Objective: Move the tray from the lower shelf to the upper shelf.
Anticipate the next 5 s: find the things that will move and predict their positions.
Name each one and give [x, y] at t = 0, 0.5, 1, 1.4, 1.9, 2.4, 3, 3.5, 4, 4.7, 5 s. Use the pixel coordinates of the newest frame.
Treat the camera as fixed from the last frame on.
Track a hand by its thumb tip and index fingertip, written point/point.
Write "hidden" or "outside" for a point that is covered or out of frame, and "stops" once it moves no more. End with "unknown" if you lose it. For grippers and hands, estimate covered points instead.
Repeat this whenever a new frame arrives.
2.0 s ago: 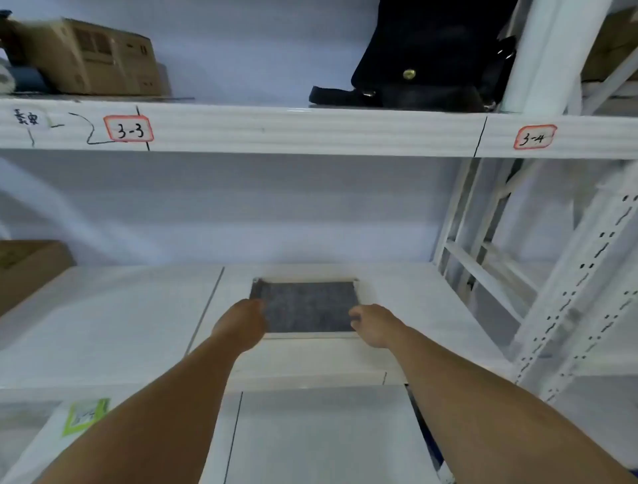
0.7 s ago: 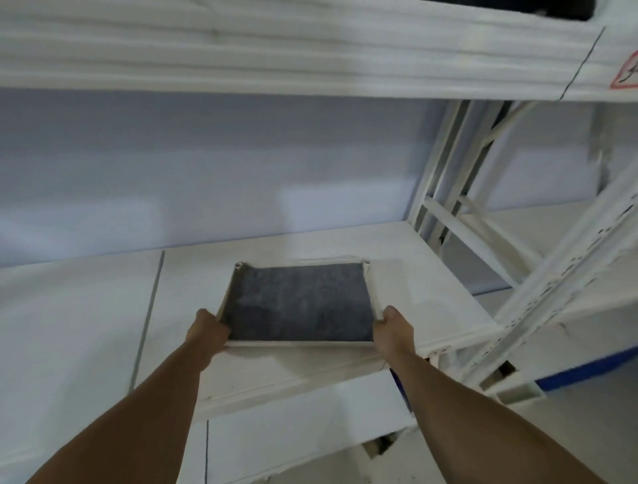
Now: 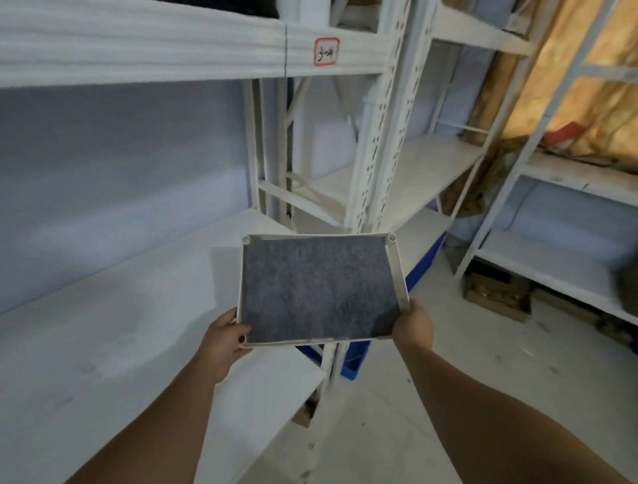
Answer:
white tray with gray liner: [321, 288] [479, 270] [614, 215] outside outside outside outside outside outside outside outside
left hand: [250, 329]/[251, 310] [406, 282]/[406, 266] [522, 220]/[525, 209] [562, 183]/[561, 183] [576, 163]/[570, 167] [605, 159]/[599, 162] outside outside outside outside outside
right hand: [410, 314]/[399, 305] [561, 317]/[546, 318] outside outside outside outside outside outside outside outside outside

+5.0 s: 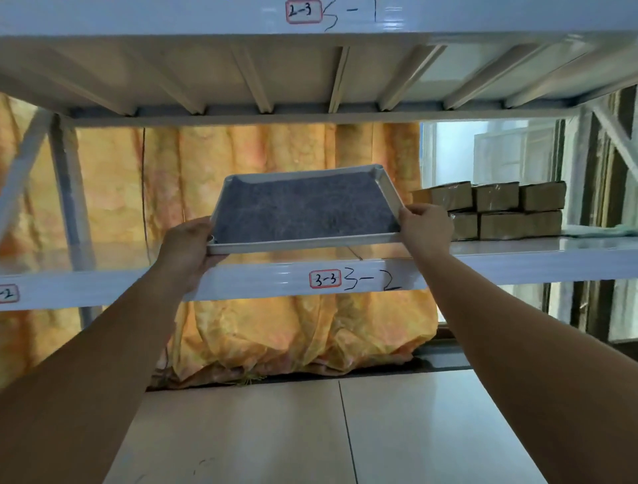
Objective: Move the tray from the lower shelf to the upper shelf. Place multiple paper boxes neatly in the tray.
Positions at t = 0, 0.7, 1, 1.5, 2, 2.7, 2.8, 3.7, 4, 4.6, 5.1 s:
white tray with gray liner: [305, 210] [303, 222] [324, 227] [332, 234] [340, 228] stops
small brown cardboard box: [445, 197] [445, 197] [445, 197] [445, 197] [445, 197] [445, 197] [445, 197] [442, 198] [423, 187] [315, 195] [279, 215]
small brown cardboard box: [495, 197] [495, 197] [495, 197] [495, 197] [495, 197] [495, 197] [495, 197] [489, 198] [475, 193] [358, 201] [319, 223]
left hand: [216, 226]/[226, 221] [235, 225]/[234, 228] [248, 232]/[247, 233] [252, 240]/[255, 238] [312, 195]/[312, 189] [445, 177]/[451, 172] [451, 183]/[458, 178] [466, 193]/[456, 180] [450, 188]/[447, 167] [337, 192]/[319, 184] [298, 216]/[284, 205]
right hand: [404, 210]/[395, 211] [396, 226]/[392, 227] [404, 229]/[402, 230] [402, 230]/[400, 243] [397, 191]/[390, 197] [481, 170]/[482, 181] [481, 173]/[483, 186] [471, 190]/[492, 182] [463, 184]/[484, 173] [346, 182]/[363, 187] [296, 207]/[324, 212]

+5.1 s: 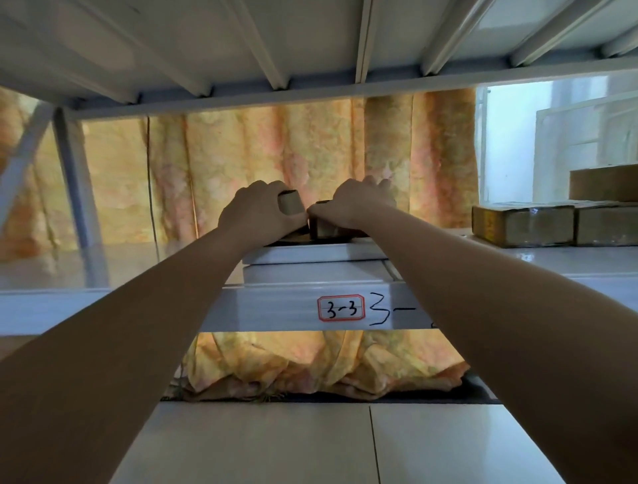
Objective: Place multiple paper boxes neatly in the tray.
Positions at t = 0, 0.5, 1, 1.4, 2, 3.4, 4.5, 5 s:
small brown cardboard box: [281, 215] [286, 218] [291, 232] [292, 233] hidden [267, 233] stops
left hand: [309, 214]/[292, 200] [311, 223]/[296, 201] [305, 232]/[298, 213] [294, 229]/[301, 217] [318, 210]/[325, 191] [582, 180]/[528, 184] [572, 197]/[504, 192] [574, 205]/[526, 214]
right hand: [307, 203]/[346, 208] [311, 206]/[342, 223] [307, 215]/[339, 222] [311, 221]/[320, 217] [336, 180]/[339, 181] outside [634, 168]/outside [623, 157]/outside

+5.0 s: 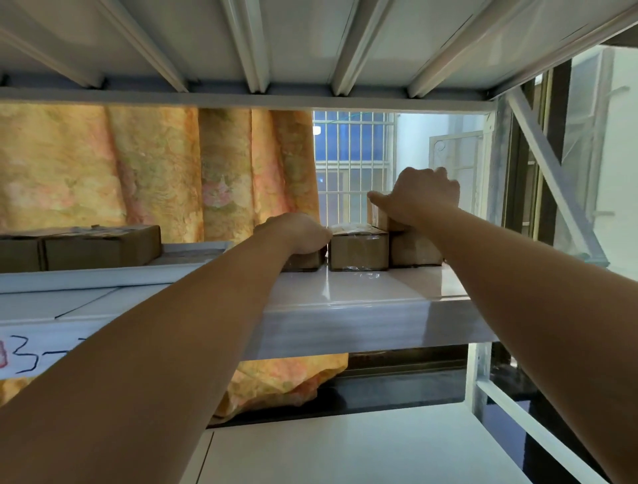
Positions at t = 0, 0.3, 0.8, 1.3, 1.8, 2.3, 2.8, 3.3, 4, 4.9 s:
small brown cardboard box: [401, 214] [404, 214] [398, 212] [321, 170] [252, 168] [240, 181] [249, 206] [243, 203] [240, 210] [148, 180]
small brown cardboard box: [302, 253] [304, 251] [300, 240] [255, 183] [184, 199] [189, 247] [186, 251] [190, 250] [184, 252] [177, 251]
left hand: [332, 231]/[313, 237] [325, 229]/[312, 231] [319, 213]/[304, 215] [284, 181]/[257, 159] [216, 173]/[197, 178] [213, 229]/[206, 231] [215, 229]/[201, 238] [219, 224]/[195, 224] [206, 216]/[193, 224] [30, 201]/[24, 193]
right hand: [371, 189]/[405, 192] [373, 199]/[388, 187] [372, 197]/[383, 188] [303, 163]/[314, 136] [227, 160]/[238, 138] [208, 180]/[225, 153] [220, 188]/[238, 175] [217, 189]/[235, 172] [215, 194]/[230, 184] [99, 156]/[135, 159]

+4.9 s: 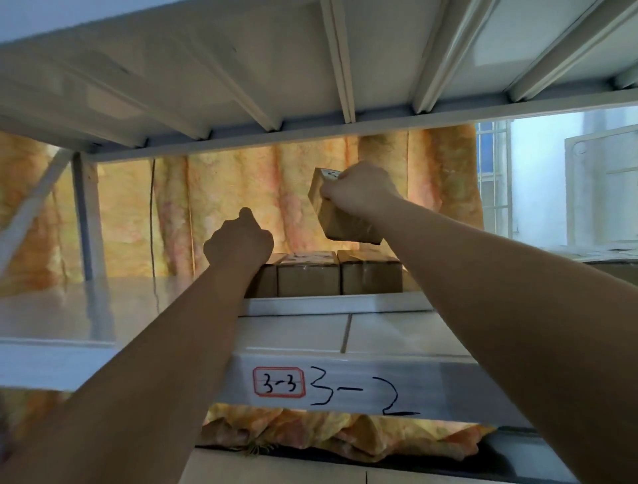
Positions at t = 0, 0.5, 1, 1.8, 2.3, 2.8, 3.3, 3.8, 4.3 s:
small brown cardboard box: [345, 208] [299, 230] [268, 239] [269, 241] [276, 240] stops
small brown cardboard box: [603, 265] [603, 265] [603, 265] [603, 265] [603, 265] [603, 265] [603, 265] [619, 282] [610, 242]
left hand: [254, 231]/[246, 224] [248, 224]/[251, 250] [225, 191]/[252, 215] [249, 198]/[247, 212] [278, 199]/[276, 195] [411, 222]/[408, 204] outside/[610, 224] outside/[594, 255] [637, 203]/[578, 186]
right hand: [318, 187]/[336, 188] [273, 211]/[286, 212] [249, 202]/[265, 212] [269, 206]/[283, 231] [309, 203]/[316, 217] [439, 212]/[445, 212] [634, 230]/[631, 216] [626, 254]/[634, 259] outside

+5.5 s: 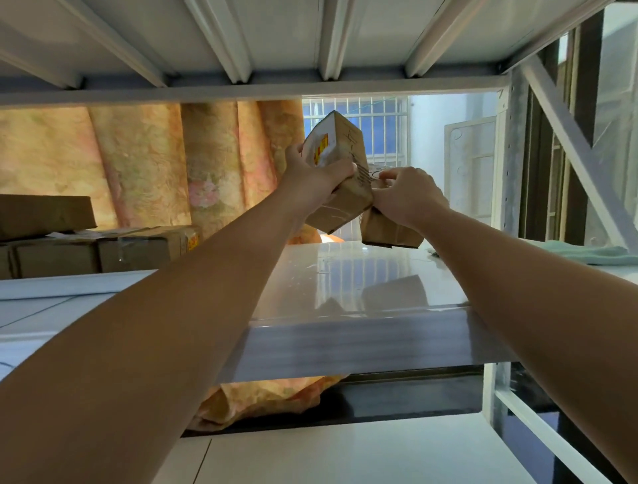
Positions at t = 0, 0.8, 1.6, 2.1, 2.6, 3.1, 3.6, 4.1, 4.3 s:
small brown cardboard box: [335, 175] [161, 180] [45, 210] [62, 216] stops
small brown cardboard box: [391, 218] [232, 198] [84, 217] [116, 213] [116, 215] [103, 217] [95, 218] [94, 216] [117, 219]
left hand: [354, 161]/[307, 142] [205, 164]/[177, 146] [103, 189]/[87, 178] [99, 167]/[88, 168] [66, 168]/[47, 177] [73, 221]/[66, 193] [72, 215]/[63, 193] [52, 212]/[70, 180] [88, 212]/[114, 191]
right hand: [360, 184]/[374, 170] [207, 163]/[239, 177] [99, 181]/[127, 184] [120, 159]/[162, 183] [141, 156]/[160, 189] [124, 178]/[153, 199] [132, 186]/[144, 201] [130, 170]/[153, 197] [134, 178]/[173, 173]

